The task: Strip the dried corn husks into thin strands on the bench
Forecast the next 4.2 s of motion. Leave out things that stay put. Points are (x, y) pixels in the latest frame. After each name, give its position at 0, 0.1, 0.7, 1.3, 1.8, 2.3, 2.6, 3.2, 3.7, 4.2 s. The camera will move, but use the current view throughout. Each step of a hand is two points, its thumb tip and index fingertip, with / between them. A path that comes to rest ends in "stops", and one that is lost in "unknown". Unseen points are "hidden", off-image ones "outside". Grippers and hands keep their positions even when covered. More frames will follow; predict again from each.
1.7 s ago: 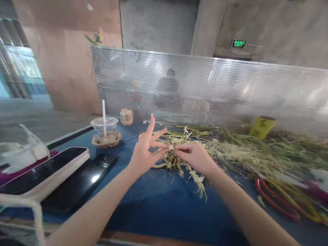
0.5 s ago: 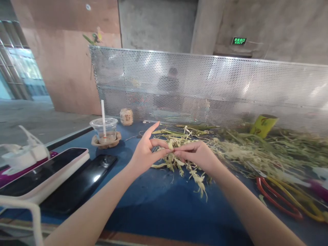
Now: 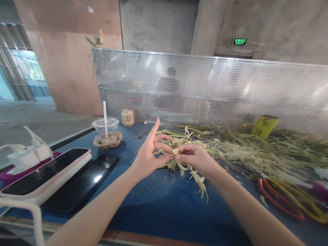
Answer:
small bunch of dried corn husk strips: (175, 154) (174, 155) (173, 148) (166, 144) (165, 149) (168, 154) (170, 158) (177, 155) (175, 155) (173, 155)
left hand: (174, 155)/(157, 120) (175, 156)/(157, 120) (171, 147)/(150, 120) (170, 145)/(155, 139) (168, 150)/(156, 145) (169, 156)/(158, 148) (172, 157)/(166, 149) (176, 153)/(160, 139) stops
right hand: (175, 157)/(174, 154) (174, 159)/(176, 157) (170, 150)/(172, 140) (171, 146)/(170, 150) (170, 151)/(169, 154) (170, 156)/(172, 158) (173, 159)/(174, 159) (180, 153)/(178, 151) (180, 157)/(179, 151) (181, 160)/(177, 161)

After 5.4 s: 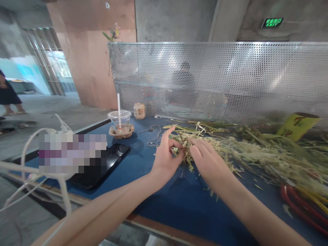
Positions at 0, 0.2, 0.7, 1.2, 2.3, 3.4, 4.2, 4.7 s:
small bunch of dried corn husk strips: (187, 149) (186, 149) (183, 150) (189, 150) (189, 147) (189, 150) (193, 151) (193, 151)
left hand: (185, 150)/(175, 127) (184, 151)/(176, 128) (183, 148)/(172, 129) (183, 151)/(180, 128) (185, 149)/(176, 126) (184, 149)/(178, 125) (188, 150)/(189, 140) (190, 149)/(180, 123)
right hand: (194, 151)/(191, 156) (193, 151)/(191, 159) (190, 154)/(188, 159) (194, 150)/(196, 153) (198, 150)/(189, 145) (194, 153)/(192, 149) (192, 150)/(190, 155) (196, 148)/(195, 158)

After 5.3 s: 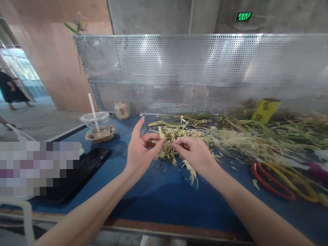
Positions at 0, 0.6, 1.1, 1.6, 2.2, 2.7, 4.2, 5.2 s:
small bunch of dried corn husk strips: (168, 145) (170, 148) (170, 148) (170, 148) (172, 150) (173, 156) (168, 149) (173, 151)
left hand: (164, 140)/(143, 117) (169, 145)/(155, 122) (169, 146)/(153, 121) (169, 145)/(148, 119) (172, 148)/(149, 121) (174, 152)/(154, 125) (167, 146)/(147, 125) (169, 145)/(150, 120)
right hand: (173, 145)/(172, 151) (171, 147)/(170, 147) (174, 149)/(173, 150) (174, 144)/(173, 147) (175, 144)/(179, 151) (176, 156)/(186, 161) (174, 144)/(168, 147) (170, 151)/(171, 152)

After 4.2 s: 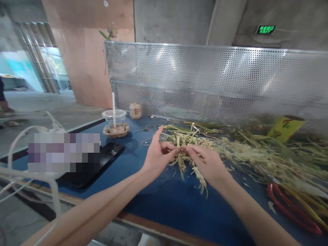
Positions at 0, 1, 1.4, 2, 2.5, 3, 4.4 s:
small bunch of dried corn husk strips: (180, 153) (185, 155) (187, 154) (188, 152) (185, 153) (185, 153) (183, 156)
left hand: (181, 149)/(162, 127) (183, 149)/(165, 123) (183, 154)/(170, 121) (178, 146)/(168, 118) (185, 151)/(159, 119) (185, 150)/(158, 119) (182, 152)/(163, 129)
right hand: (187, 149)/(180, 150) (183, 155)/(183, 156) (185, 152)/(186, 153) (187, 148)/(188, 151) (185, 150)/(181, 152) (187, 151)/(181, 153) (189, 156)/(188, 155)

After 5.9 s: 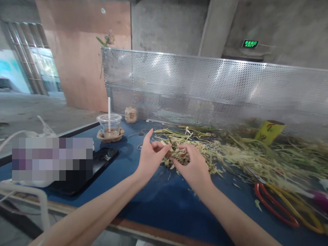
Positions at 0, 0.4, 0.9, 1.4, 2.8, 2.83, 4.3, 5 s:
small bunch of dried corn husk strips: (173, 150) (172, 151) (171, 150) (175, 152) (176, 152) (177, 151) (180, 157) (178, 160)
left hand: (171, 143)/(151, 128) (170, 144)/(153, 130) (170, 145)/(155, 131) (176, 152)/(174, 157) (173, 155)/(177, 153) (173, 154)/(177, 149) (180, 157)/(160, 121) (173, 163)/(185, 160)
right hand: (174, 158)/(178, 150) (175, 157)/(171, 149) (175, 157)/(170, 149) (180, 155)/(175, 155) (183, 157)/(177, 157) (183, 156)/(177, 157) (182, 158)/(181, 158) (181, 162)/(181, 159)

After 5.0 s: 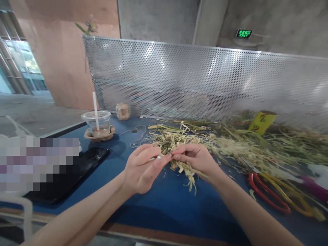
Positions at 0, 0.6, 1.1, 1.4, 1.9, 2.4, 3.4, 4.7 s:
left hand: (165, 161)/(177, 157) (169, 155)/(147, 116) (173, 158)/(155, 123) (171, 160)/(154, 121) (169, 161)/(160, 121) (170, 161)/(164, 123) (169, 154)/(156, 121) (168, 154)/(159, 125)
right hand: (173, 158)/(173, 156) (174, 158)/(173, 154) (175, 157)/(173, 154) (176, 156)/(174, 155) (174, 158)/(175, 158) (177, 158)/(178, 153) (179, 157)/(171, 152) (183, 150)/(176, 146)

